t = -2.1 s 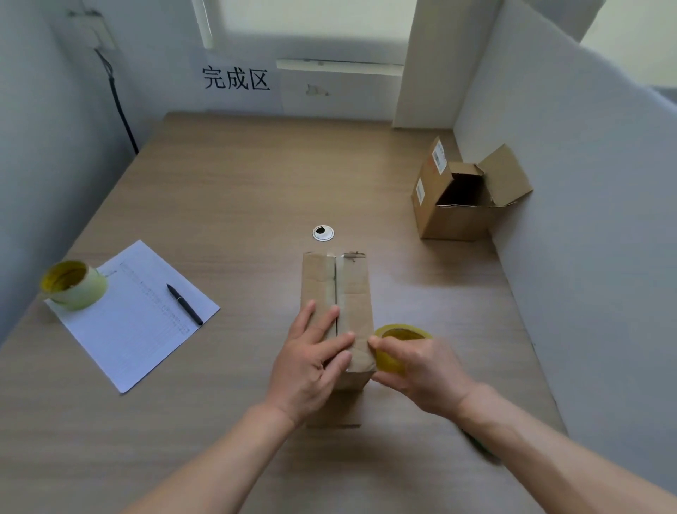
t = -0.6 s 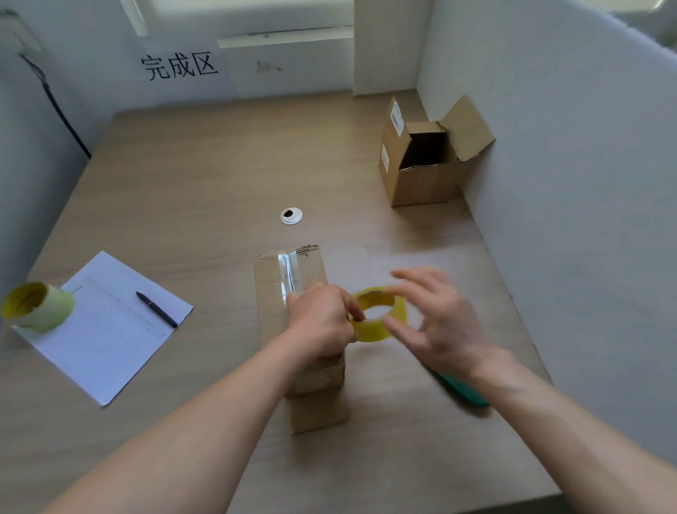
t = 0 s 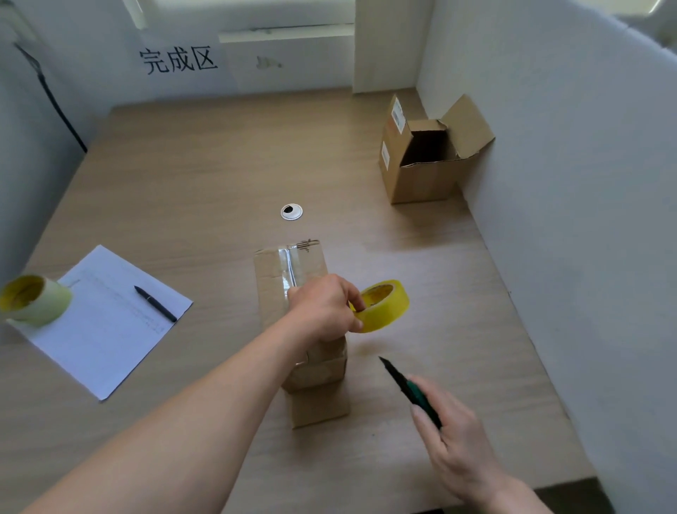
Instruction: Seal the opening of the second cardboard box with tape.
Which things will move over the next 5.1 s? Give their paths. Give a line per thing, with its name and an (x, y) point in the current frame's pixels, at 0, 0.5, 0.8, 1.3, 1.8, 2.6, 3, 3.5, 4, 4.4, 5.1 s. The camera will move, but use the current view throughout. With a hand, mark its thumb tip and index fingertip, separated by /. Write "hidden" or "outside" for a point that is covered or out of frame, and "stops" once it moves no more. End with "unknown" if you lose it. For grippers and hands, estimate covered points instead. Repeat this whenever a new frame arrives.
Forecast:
narrow cardboard box: (300, 321) (301, 321) (303, 320) (300, 319) (296, 321) (295, 318) (302, 321) (305, 290) (291, 289) (294, 270) (292, 262)
yellow tape roll: (381, 305) (381, 305) (383, 304) (359, 328) (357, 332) (370, 296) (347, 307) (392, 303) (394, 272) (376, 280) (333, 358)
green utility knife: (414, 394) (383, 372) (403, 366) stops
left hand: (366, 324)/(359, 314) (367, 322)/(360, 311) (366, 321)/(361, 309) (348, 322)/(352, 315) (352, 347)/(340, 319) (291, 289)/(284, 272) (276, 326)/(269, 313) (336, 301)/(284, 262) (315, 284)/(298, 262) (297, 301)/(311, 258) (304, 333)/(302, 345)
right hand: (414, 411)/(405, 382) (386, 380)/(383, 354) (410, 337)/(427, 298) (358, 334)/(346, 318) (364, 336)/(345, 335) (372, 290)/(367, 293) (346, 307)/(344, 304) (395, 296)/(393, 292) (393, 276)/(389, 276) (371, 283)/(370, 283) (322, 372)/(306, 319)

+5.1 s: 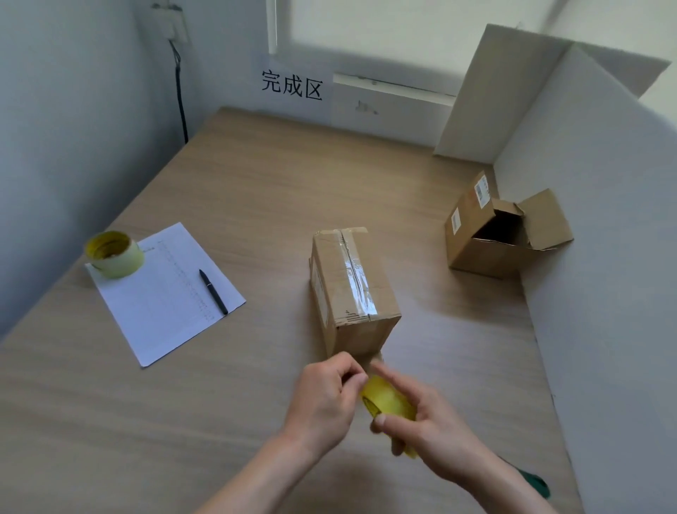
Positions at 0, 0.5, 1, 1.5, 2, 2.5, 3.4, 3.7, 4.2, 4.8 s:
narrow cardboard box: (353, 296) (353, 296) (353, 296) (353, 296) (354, 293) (336, 339) stops
yellow tape roll: (389, 409) (450, 330) (426, 310) (407, 307) (404, 306) (384, 369) (416, 341) (407, 326) (411, 333) (409, 332)
green utility knife: (527, 479) (527, 479) (527, 479) (527, 479) (527, 479) (527, 479) (527, 479) (527, 479) (491, 465) (412, 410)
left hand: (363, 373)/(359, 385) (333, 330)/(337, 336) (327, 324)/(331, 333) (322, 310)/(291, 297) (359, 319)/(362, 285) (378, 369)/(340, 343) (370, 356)/(394, 321) (394, 356)/(400, 336) (388, 354)/(395, 345) (391, 354)/(395, 343)
right hand: (377, 420)/(369, 361) (428, 331)/(422, 308) (409, 308)/(401, 286) (396, 310)/(387, 291) (393, 315)/(386, 293) (370, 380)/(367, 348) (399, 360)/(414, 355) (393, 349)/(402, 340) (484, 483)/(482, 456) (396, 425)/(392, 396)

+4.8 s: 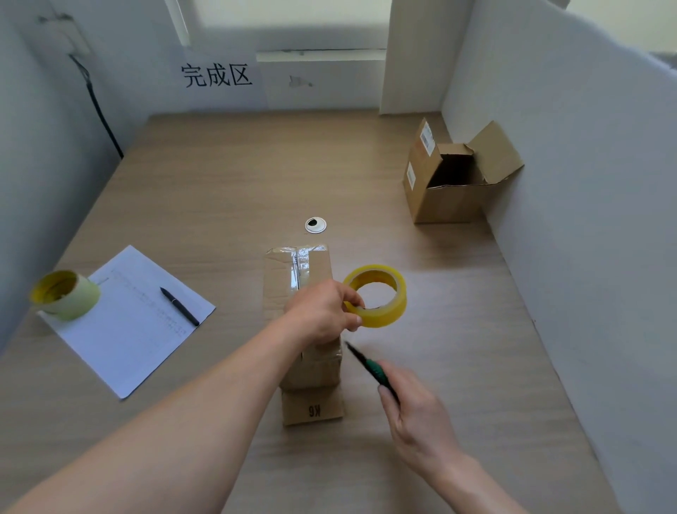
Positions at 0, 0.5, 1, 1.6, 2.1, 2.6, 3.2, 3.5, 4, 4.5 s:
yellow tape roll: (374, 296) (373, 295) (376, 315) (382, 316) (378, 333) (358, 342) (362, 332) (366, 339) (364, 345) (378, 332)
green utility knife: (374, 371) (411, 379) (461, 390) stops
left hand: (361, 321)/(362, 310) (363, 319)/(363, 307) (366, 346)/(352, 300) (367, 328)/(351, 284) (362, 320)/(370, 306) (360, 322)/(361, 323) (350, 316)/(360, 306) (350, 316)/(361, 310) (349, 319)/(357, 315) (348, 316)/(348, 291)
right hand: (381, 388)/(372, 361) (396, 334)/(405, 295) (377, 317)/(355, 296) (382, 326)/(368, 305) (379, 342)/(368, 320) (358, 345)/(354, 310) (357, 314)/(364, 330) (355, 321)/(361, 324) (352, 330)/(361, 314) (383, 327)/(406, 342)

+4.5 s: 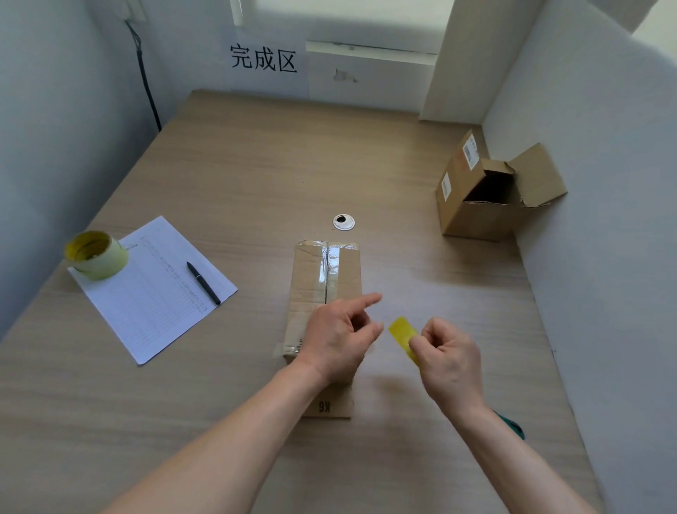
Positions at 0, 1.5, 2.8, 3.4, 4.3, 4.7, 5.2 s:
narrow cardboard box: (324, 320) (337, 311) (332, 321) (332, 320) (350, 288) (393, 236) (429, 183)
yellow tape roll: (408, 340) (438, 401) stops
left hand: (378, 319)/(381, 294) (318, 304)/(314, 311) (317, 251)/(290, 233) (348, 345)/(284, 276) (367, 330)/(333, 295) (406, 265)/(383, 229) (422, 185)/(417, 186)
right hand: (411, 335)/(433, 354) (353, 294)/(354, 284) (345, 250)/(347, 235) (341, 249)/(351, 249) (344, 317)/(370, 290) (395, 251)/(409, 230) (466, 174)/(469, 168)

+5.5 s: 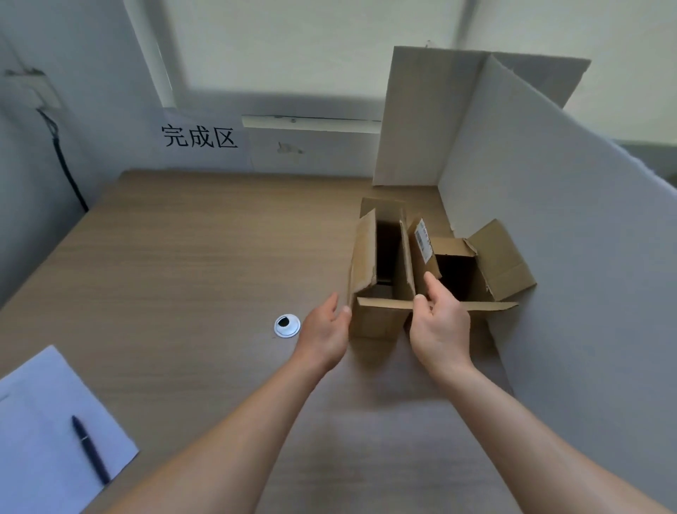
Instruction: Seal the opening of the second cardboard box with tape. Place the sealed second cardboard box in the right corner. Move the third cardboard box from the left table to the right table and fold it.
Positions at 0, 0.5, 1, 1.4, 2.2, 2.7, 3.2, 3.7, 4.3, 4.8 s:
left hand: (345, 306)/(334, 291) outside/(151, 488) unknown
right hand: (422, 293)/(429, 269) (220, 498)/(226, 461) outside unknown

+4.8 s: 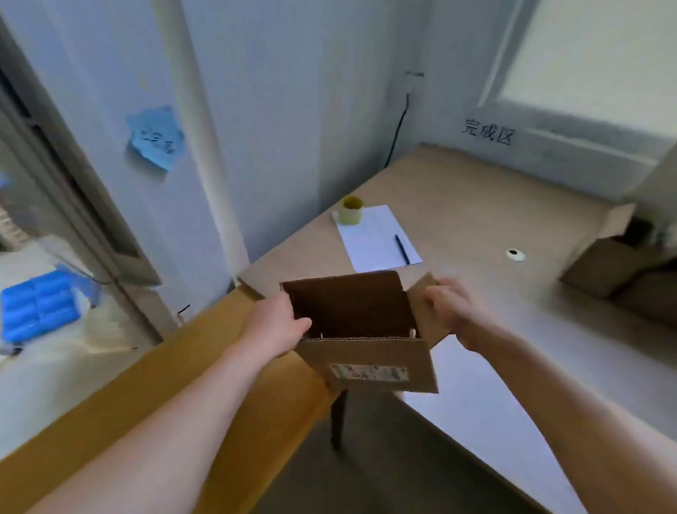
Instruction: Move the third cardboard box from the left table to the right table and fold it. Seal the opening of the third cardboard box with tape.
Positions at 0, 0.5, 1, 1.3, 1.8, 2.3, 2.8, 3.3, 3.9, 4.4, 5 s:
yellow tape roll: hidden (577, 408) (577, 408) (577, 408) (577, 408) (577, 408) (577, 408) (576, 408) (525, 308) (520, 311) (517, 308)
cardboard box with shipping label: (362, 331) (485, 306) (470, 302) (470, 303) (470, 319) (472, 329) (474, 330) (475, 328) (475, 329) (479, 318) (478, 313)
left hand: (306, 314)/(293, 322) (436, 282)/(442, 260) (460, 293)/(446, 291) (470, 282)/(437, 285) (460, 307)/(429, 257) (447, 291)/(447, 286) (479, 308)/(475, 304) (495, 336)/(481, 318) (478, 319)/(485, 297) (511, 281)/(516, 283) (505, 281)/(504, 285)
right hand: (429, 303)/(427, 303) (542, 299)/(545, 307) (496, 286)/(506, 303) (535, 285)/(501, 311) (502, 331)/(540, 306) (523, 316)/(534, 308) (531, 328)/(545, 319) (589, 444)/(573, 418) (539, 304)/(535, 315) (534, 299)/(529, 319) (518, 296)/(514, 305)

